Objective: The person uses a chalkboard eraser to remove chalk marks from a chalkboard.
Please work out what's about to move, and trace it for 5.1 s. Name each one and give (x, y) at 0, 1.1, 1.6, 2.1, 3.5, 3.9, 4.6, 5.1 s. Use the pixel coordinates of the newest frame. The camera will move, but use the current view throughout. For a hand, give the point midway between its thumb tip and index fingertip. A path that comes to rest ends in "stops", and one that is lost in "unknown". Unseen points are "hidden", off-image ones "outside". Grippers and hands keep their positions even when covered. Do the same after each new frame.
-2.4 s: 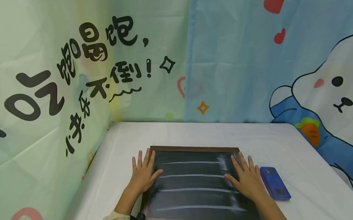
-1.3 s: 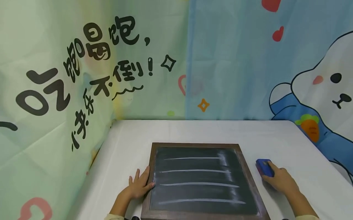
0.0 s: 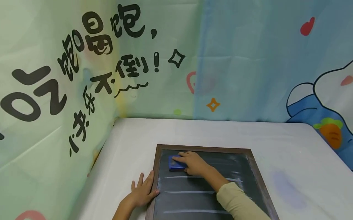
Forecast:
blue chalkboard eraser: (181, 163) (236, 162) (210, 163) (174, 166) (239, 171) (240, 177) (191, 177) (174, 178)
right hand: (192, 160) (240, 161) (217, 162) (183, 164) (245, 172) (245, 177) (199, 175) (185, 176)

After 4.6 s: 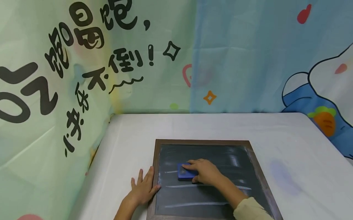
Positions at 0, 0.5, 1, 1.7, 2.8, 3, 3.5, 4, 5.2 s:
blue chalkboard eraser: (190, 171) (173, 172) (232, 172) (220, 169) (219, 170) (235, 171) (242, 176) (240, 185) (199, 183)
right hand: (198, 169) (184, 170) (237, 171) (226, 168) (225, 168) (241, 170) (247, 175) (243, 182) (207, 180)

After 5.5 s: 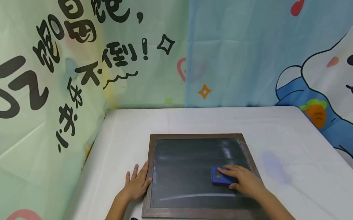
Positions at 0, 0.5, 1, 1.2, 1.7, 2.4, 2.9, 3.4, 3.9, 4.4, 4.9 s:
blue chalkboard eraser: (225, 175) (235, 176) (181, 178) (168, 179) (201, 178) (240, 186) (223, 192) (171, 196) (176, 194) (241, 192) (202, 193)
right hand: (230, 174) (238, 174) (190, 175) (178, 178) (209, 175) (244, 185) (227, 190) (181, 192) (187, 191) (244, 190) (209, 191)

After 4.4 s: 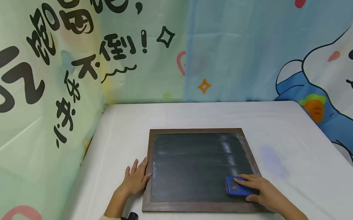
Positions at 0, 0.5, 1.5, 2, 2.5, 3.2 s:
blue chalkboard eraser: (240, 186) (202, 188) (226, 189) (245, 188) hidden hidden
right hand: (244, 184) (209, 185) (231, 186) (254, 186) unknown

